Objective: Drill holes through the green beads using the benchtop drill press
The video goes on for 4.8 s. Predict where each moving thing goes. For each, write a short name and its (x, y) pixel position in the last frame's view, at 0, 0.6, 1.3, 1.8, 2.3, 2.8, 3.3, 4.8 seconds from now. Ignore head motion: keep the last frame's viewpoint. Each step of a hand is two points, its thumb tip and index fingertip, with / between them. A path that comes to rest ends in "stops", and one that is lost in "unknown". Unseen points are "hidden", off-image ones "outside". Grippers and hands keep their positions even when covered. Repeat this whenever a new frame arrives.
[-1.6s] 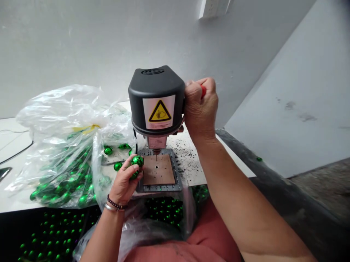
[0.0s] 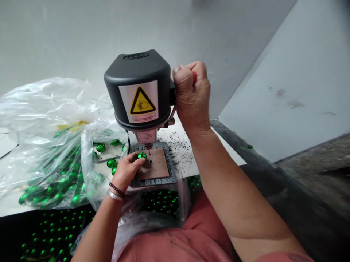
drill press feed lever with red knob: (193, 77) (194, 78) (197, 149) (196, 153) (196, 153) (194, 83) (194, 82) (202, 108)
shiny green bead: (142, 157) (152, 159) (151, 160) (151, 159) (152, 160) (157, 184) hidden hidden
shiny green bead: hidden hidden hidden hidden hidden hidden (137, 164) (151, 159)
left hand: (145, 159)/(143, 154) (154, 164)/(152, 153) (154, 164)/(152, 155) (153, 164)/(152, 156) (154, 165)/(151, 156) (156, 183)/(155, 170) (143, 168)/(140, 158) (154, 164)/(153, 157)
right hand: (178, 64)/(182, 80) (178, 64)/(183, 82) (185, 142)/(186, 144) (184, 150)/(184, 149) (187, 146)/(184, 148) (181, 70)/(184, 83) (184, 68)/(185, 83) (190, 102)/(191, 112)

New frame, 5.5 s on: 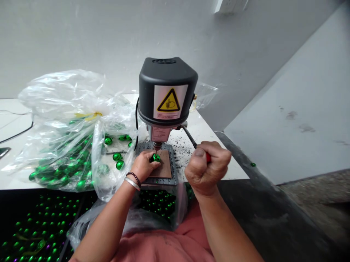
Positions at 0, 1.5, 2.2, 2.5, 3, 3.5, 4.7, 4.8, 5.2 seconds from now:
drill press feed lever with red knob: (207, 156) (213, 87) (214, 87) (216, 85) (216, 85) (216, 85) (217, 85) (217, 86) (213, 146)
shiny green bead: (116, 156) (124, 149) (151, 156) (152, 156) (156, 157) stops
left hand: (159, 163)/(158, 160) (125, 149)/(127, 148) (150, 160)/(150, 149) (151, 161)/(150, 150) (155, 161)/(154, 154) (155, 160)/(155, 152) (159, 161)/(156, 154) stops
right hand: (195, 152)/(197, 154) (210, 72)/(206, 87) (209, 70)/(208, 86) (209, 70)/(209, 85) (210, 68)/(209, 85) (208, 69)/(208, 85) (207, 70)/(208, 86) (206, 73)/(208, 89) (203, 137)/(205, 142)

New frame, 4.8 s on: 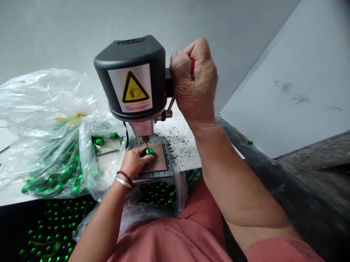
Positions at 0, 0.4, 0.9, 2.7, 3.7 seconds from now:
drill press feed lever with red knob: (192, 65) (194, 135) (191, 145) (195, 70) (192, 63)
shiny green bead: hidden hidden hidden (141, 152) (149, 152)
left hand: (152, 156)/(151, 151) (152, 156)/(151, 151) (152, 157)/(149, 151) (144, 153)/(142, 146) (151, 155)/(150, 147)
right hand: (176, 50)/(183, 70) (184, 126)/(186, 132) (180, 141)/(181, 140) (178, 57)/(185, 72) (176, 49)/(184, 67)

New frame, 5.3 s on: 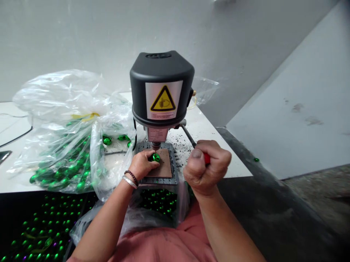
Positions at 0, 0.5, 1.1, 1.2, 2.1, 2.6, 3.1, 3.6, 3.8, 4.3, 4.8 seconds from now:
drill press feed lever with red knob: (206, 158) (209, 82) (211, 82) (211, 80) (212, 80) (214, 80) (214, 79) (214, 79) (215, 78) (215, 78) (219, 86)
shiny green bead: hidden hidden hidden hidden (118, 146) (140, 152) (147, 156) (150, 157) (151, 159) (155, 158) (156, 157)
left hand: (158, 163)/(158, 154) (156, 164)/(156, 158) (118, 149)/(115, 144) unknown
right hand: (193, 152)/(193, 157) (200, 70)/(204, 86) (200, 71)/(200, 83) (200, 71)/(200, 83) (200, 70)/(200, 83) (201, 68)/(202, 83) (200, 67)/(204, 82) (202, 66)/(207, 81) (203, 65)/(207, 82) (200, 64)/(207, 81) (207, 72)/(210, 88)

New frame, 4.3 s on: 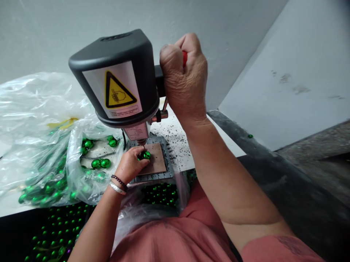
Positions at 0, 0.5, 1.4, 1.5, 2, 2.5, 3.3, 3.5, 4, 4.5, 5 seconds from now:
drill press feed lever with red knob: (184, 57) (187, 66) (190, 151) (190, 150) (188, 71) (188, 67) (190, 69) (191, 70) (193, 90) (188, 148) (190, 80)
shiny green bead: hidden hidden hidden hidden hidden (134, 162) (142, 157) (143, 156) stops
left hand: (148, 159)/(147, 150) (150, 159)/(149, 151) (150, 159)/(150, 151) (150, 160)/(150, 151) (149, 164)/(148, 156) (134, 151)/(135, 153) (142, 162)/(143, 152) (145, 161)/(146, 154) (151, 160)/(150, 152) (150, 161)/(151, 156) (149, 162)/(149, 151)
right hand: (163, 42)/(176, 62) (168, 50)/(178, 70) (177, 146)/(176, 145) (177, 148)/(176, 147) (172, 52)/(176, 77) (172, 47)/(178, 72) (172, 51)/(179, 70) (173, 54)/(179, 72) (177, 76)/(180, 92) (175, 144)/(177, 145) (173, 76)/(177, 89)

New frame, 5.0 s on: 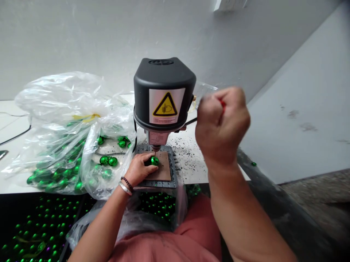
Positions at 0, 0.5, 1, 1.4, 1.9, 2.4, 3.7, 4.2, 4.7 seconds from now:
drill press feed lever with red knob: (221, 105) (215, 89) (217, 91) (217, 93) (219, 93) (219, 93) (222, 95) (223, 97) (223, 99)
shiny green bead: (154, 161) (157, 182) (157, 197) hidden hidden hidden hidden hidden hidden
shiny green bead: (113, 162) (113, 162) (113, 162) (113, 162) (119, 158) (130, 155) (147, 158) (151, 159) (156, 160)
shiny green bead: (104, 160) (104, 160) (104, 160) (104, 160) (113, 164) (126, 170) (142, 172) hidden hidden
left hand: (157, 167)/(157, 157) (158, 192)/(162, 173) (158, 209)/(163, 186) (145, 184)/(147, 171) (119, 163)/(119, 153) (130, 161)/(132, 148) (149, 161)/(147, 153) (154, 163)/(153, 155) (157, 164)/(157, 158)
right hand: (207, 99)/(206, 108) (201, 78)/(205, 93) (206, 76)/(209, 94) (208, 78)/(209, 96) (206, 80)/(209, 97) (208, 78)/(208, 95) (211, 79)/(210, 96) (210, 81)/(212, 100) (209, 84)/(212, 101)

